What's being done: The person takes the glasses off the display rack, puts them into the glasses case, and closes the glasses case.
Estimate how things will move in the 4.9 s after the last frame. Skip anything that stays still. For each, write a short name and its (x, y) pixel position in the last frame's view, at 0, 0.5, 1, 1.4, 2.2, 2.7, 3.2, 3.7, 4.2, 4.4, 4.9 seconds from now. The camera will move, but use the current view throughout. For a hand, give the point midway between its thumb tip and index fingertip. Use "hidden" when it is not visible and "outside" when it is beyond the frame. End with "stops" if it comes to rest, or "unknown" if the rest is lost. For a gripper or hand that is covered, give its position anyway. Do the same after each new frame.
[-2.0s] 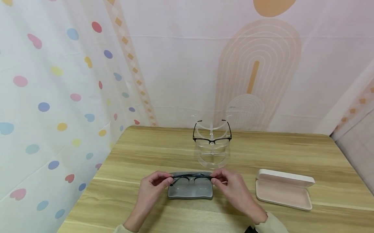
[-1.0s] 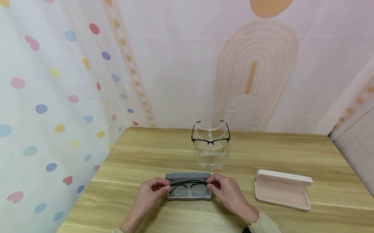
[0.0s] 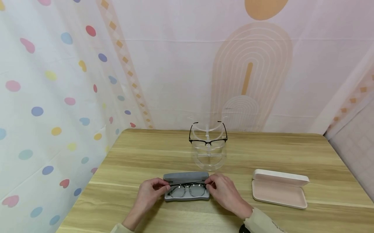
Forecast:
left hand: (162, 186) (161, 186) (152, 180) (155, 171) (162, 174) (162, 176) (161, 179) (162, 181) (162, 184) stops
right hand: (197, 184) (197, 185) (204, 181) (199, 171) (192, 173) (192, 175) (193, 179) (194, 183) (194, 186) stops

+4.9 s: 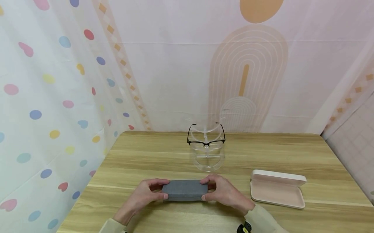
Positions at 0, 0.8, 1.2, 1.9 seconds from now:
left hand: (161, 188) (160, 185) (155, 170) (166, 151)
right hand: (192, 190) (193, 183) (203, 170) (213, 153)

